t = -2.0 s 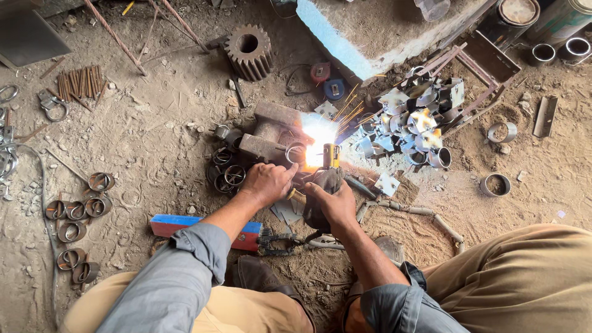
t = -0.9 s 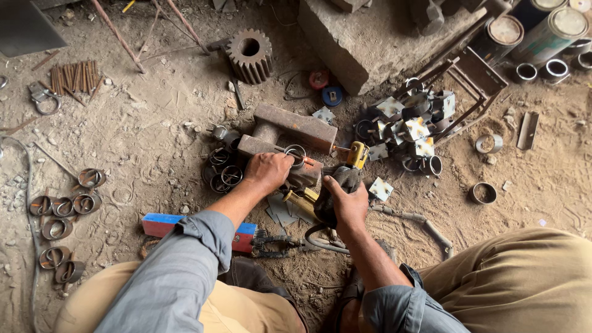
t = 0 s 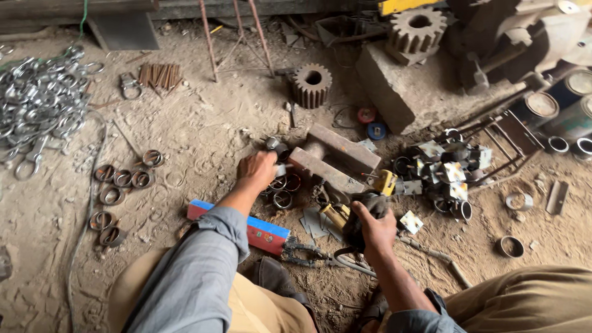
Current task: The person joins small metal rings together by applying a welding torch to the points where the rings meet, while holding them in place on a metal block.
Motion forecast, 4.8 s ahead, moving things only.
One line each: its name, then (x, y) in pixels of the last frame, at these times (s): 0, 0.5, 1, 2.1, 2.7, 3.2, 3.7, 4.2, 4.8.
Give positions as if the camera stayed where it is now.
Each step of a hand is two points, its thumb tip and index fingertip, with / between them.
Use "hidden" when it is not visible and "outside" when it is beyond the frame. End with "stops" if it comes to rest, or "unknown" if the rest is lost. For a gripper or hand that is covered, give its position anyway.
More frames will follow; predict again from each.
yellow and black welding electrode holder: (376, 199) (379, 199) (381, 194) (382, 207) (401, 209) (393, 202) (389, 193) (382, 188) (383, 189)
metal ring with cross pin: (279, 170) (286, 199) (286, 199) (286, 199) hidden hidden hidden hidden hidden
metal ring with cross pin: (112, 237) hidden hidden (153, 177) (341, 165) (349, 172) (350, 170) (346, 169) (342, 171)
left hand: (273, 164)/(269, 164) (189, 155)/(181, 149) (125, 260)/(115, 258) (164, 192)/(153, 180) (340, 194)/(333, 188) (338, 195)/(333, 192) (346, 182)/(348, 174) (341, 181)/(339, 178) (336, 177)/(335, 172)
right hand: (355, 204)/(368, 206) (360, 203)/(369, 200) (369, 205)/(370, 198) (362, 207)/(371, 209) (382, 207)/(384, 210) (374, 202)/(380, 205) (370, 196)/(378, 198) stops

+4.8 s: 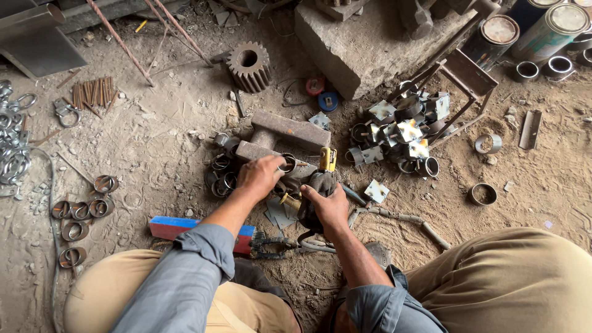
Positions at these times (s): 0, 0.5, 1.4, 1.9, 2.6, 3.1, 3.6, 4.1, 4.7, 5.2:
left hand: (280, 171)/(279, 166) (265, 167)/(265, 158) (272, 168)/(273, 164) (269, 168)/(273, 160) (288, 180)/(288, 166) (287, 180)/(288, 167) (287, 181)/(289, 167) (287, 179)/(288, 169) (287, 180)/(287, 172) (289, 179)/(289, 166)
right hand: (303, 187)/(320, 185) (303, 188)/(318, 185) (303, 189)/(317, 186) (299, 192)/(316, 188) (296, 192)/(313, 190) (295, 191)/(311, 189) (298, 189)/(315, 185) (296, 192)/(309, 187) (300, 192)/(311, 185) (302, 188)/(314, 184)

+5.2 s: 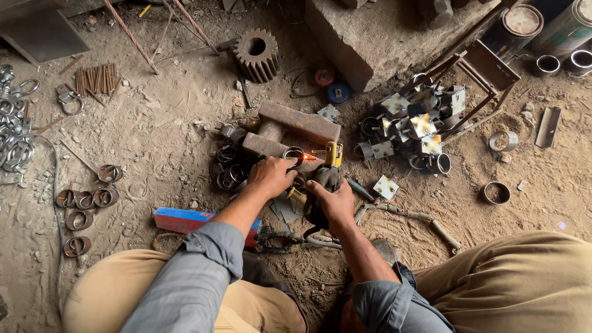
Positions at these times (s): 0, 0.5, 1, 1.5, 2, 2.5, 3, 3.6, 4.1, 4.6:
yellow and black welding electrode holder: (329, 172) (324, 173) (324, 175) (339, 170) (341, 169) (338, 170) (331, 172) stops
left hand: (295, 173)/(296, 160) (289, 167)/(285, 165) (289, 167)/(285, 164) (290, 172)/(296, 134) (301, 160)/(283, 139) (279, 162)/(281, 160) (298, 169)/(299, 160) (289, 176)/(298, 164) (287, 178)/(296, 165) (295, 174)/(292, 173)

